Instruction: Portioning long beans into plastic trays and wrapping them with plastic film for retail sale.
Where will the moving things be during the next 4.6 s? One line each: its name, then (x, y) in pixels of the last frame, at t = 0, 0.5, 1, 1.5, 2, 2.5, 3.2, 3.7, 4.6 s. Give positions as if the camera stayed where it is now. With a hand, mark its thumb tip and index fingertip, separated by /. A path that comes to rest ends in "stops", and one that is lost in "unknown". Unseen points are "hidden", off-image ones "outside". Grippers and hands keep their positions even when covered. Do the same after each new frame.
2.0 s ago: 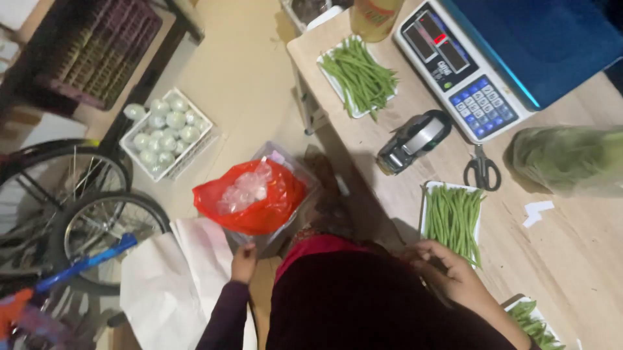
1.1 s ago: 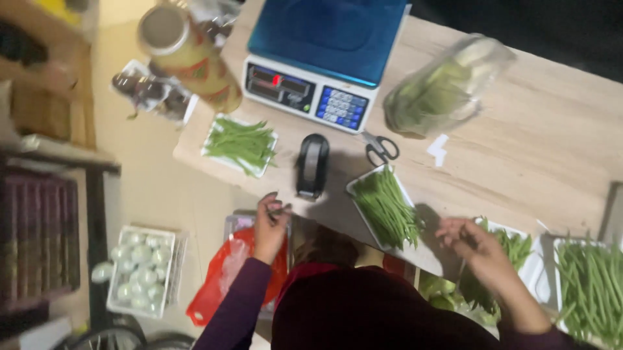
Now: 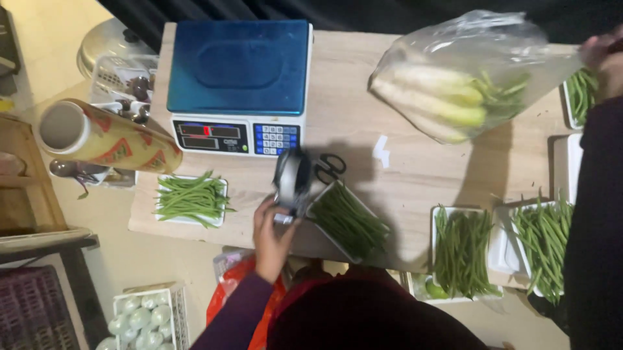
black tape dispenser: (291, 183) (367, 97) (364, 109) stops
clear bag of white radishes: (458, 83) (464, 89) (475, 101) stops
yellow roll of plastic film: (115, 142) (115, 142) (96, 139) (62, 141) (150, 205) (318, 248) (327, 238) (323, 236) (322, 235)
white tray of long beans: (348, 221) (348, 221) (348, 221) (357, 227) (403, 183) stops
left hand: (297, 221)/(287, 215) (371, 132)/(359, 121) (162, 126)/(99, 118) (62, 144)/(25, 154) (90, 231)/(64, 208) (272, 234)/(271, 224) (291, 252)/(284, 227) (290, 251)/(279, 237) (280, 235)/(273, 226)

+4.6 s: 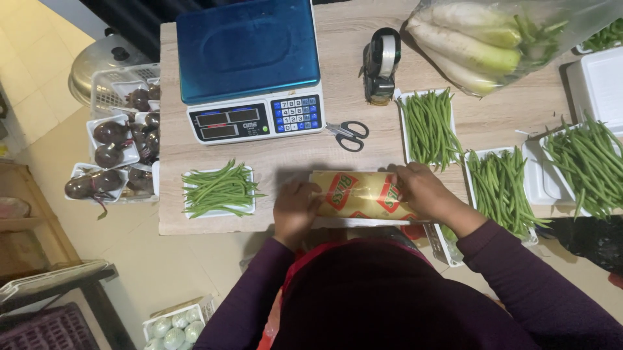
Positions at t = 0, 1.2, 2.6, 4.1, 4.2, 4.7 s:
yellow roll of plastic film: (362, 195) (379, 205) (336, 211) (378, 196) (384, 193) (384, 191)
left hand: (325, 198)/(317, 190) (317, 192)/(322, 194) (362, 223)/(348, 167) (385, 209)/(382, 201) (392, 210)/(386, 202) (391, 203)/(386, 198)
right hand: (393, 202)/(393, 183) (336, 197)/(333, 195) (369, 198)/(370, 173) (469, 125)/(465, 122) (464, 132)/(457, 134) (457, 144)/(454, 140)

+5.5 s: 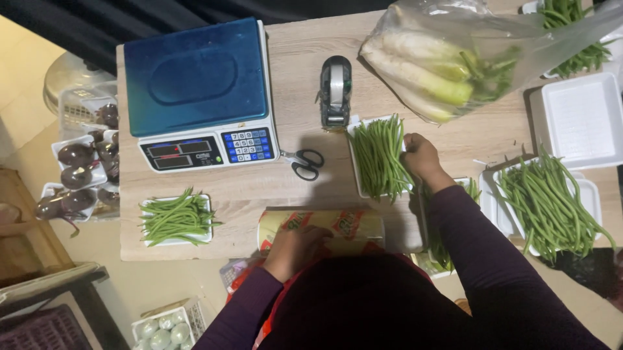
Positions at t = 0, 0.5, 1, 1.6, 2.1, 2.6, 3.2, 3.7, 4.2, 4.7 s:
yellow roll of plastic film: (321, 231) (322, 232) (322, 232) (317, 219) (307, 211) (314, 227) stops
white tray of long beans: (380, 157) (389, 149) (378, 155) (319, 151) (310, 168) (312, 182) (314, 197) (317, 218) stops
left hand: (325, 241)/(330, 234) (327, 243)/(335, 236) (329, 251)/(327, 238) (330, 267)/(342, 253) (326, 306)/(329, 305) outside (319, 243)/(333, 239) (310, 137)/(310, 147) (305, 133)/(310, 136) (308, 138)/(315, 140)
right hand: (403, 156)/(402, 146) (417, 146)/(415, 133) (411, 145)/(407, 134) (345, 142)/(348, 133) (334, 163)/(334, 156) (338, 176)/(339, 171) (347, 198)/(345, 194) (340, 220)/(337, 210) (342, 162)/(337, 162) (369, 132)/(368, 136)

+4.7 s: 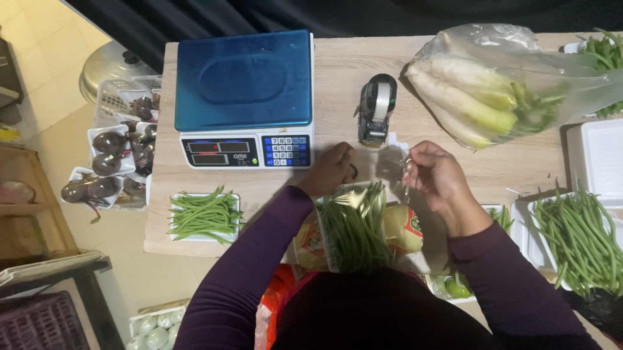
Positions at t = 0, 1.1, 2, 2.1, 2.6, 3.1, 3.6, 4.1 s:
left hand: (350, 152)/(355, 154) (319, 182)/(324, 178) (319, 162)/(323, 159) (317, 162)/(322, 160) (322, 190)/(323, 192) (332, 188)/(334, 185) (327, 184)/(338, 183) (320, 179)/(352, 186)
right hand: (413, 152)/(412, 156) (379, 156)/(375, 159) (378, 154)/(372, 152) (379, 155)/(371, 152) (375, 192)/(363, 181) (384, 199)/(374, 198) (385, 197)/(376, 200) (395, 196)/(395, 194)

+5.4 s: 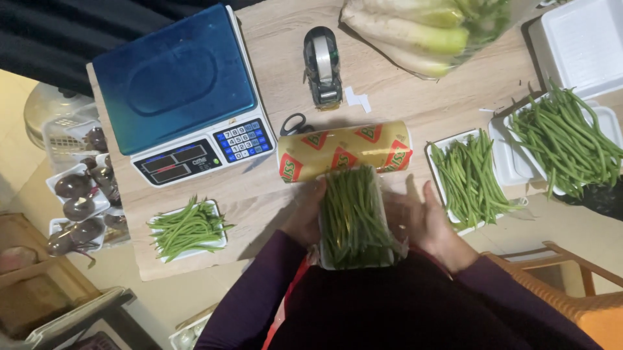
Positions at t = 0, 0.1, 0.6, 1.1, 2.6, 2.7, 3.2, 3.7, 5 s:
white tray of long beans: (354, 218) (355, 217) (361, 230) (363, 226) (355, 235) (357, 231) (351, 220) (338, 229) (340, 238)
black-handled scissors: (289, 131) (289, 131) (289, 131) (289, 131) (368, 134) (437, 144) (417, 165) (377, 170) hidden
left hand: (327, 169)/(356, 182) (331, 172)/(349, 178) (348, 182)/(352, 194) (294, 178)/(328, 197) (337, 186)/(355, 193) (337, 183)/(348, 194) (336, 166)/(329, 159) (338, 177)/(337, 182) (291, 201)/(312, 199)
right hand: (432, 174)/(397, 181) (421, 166)/(372, 169) (367, 167)/(355, 169) (375, 172)/(369, 176) (393, 147)/(382, 123) (453, 173)/(451, 133) (436, 183)/(425, 159) (379, 183)/(371, 177) (361, 177)/(345, 176)

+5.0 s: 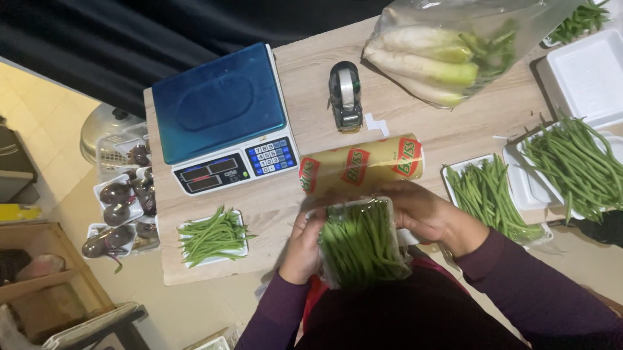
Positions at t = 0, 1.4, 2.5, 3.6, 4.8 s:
white tray of long beans: (360, 243) (349, 238) (342, 242) (342, 248) (344, 251)
left hand: (318, 203)/(337, 203) (301, 205)/(330, 199) (289, 205)/(324, 197) (294, 213)/(329, 206) (283, 224)/(313, 207)
right hand: (381, 190)/(366, 189) (383, 212)/(378, 211) (386, 186)/(379, 192) (378, 237)/(399, 256) (405, 225)/(406, 231)

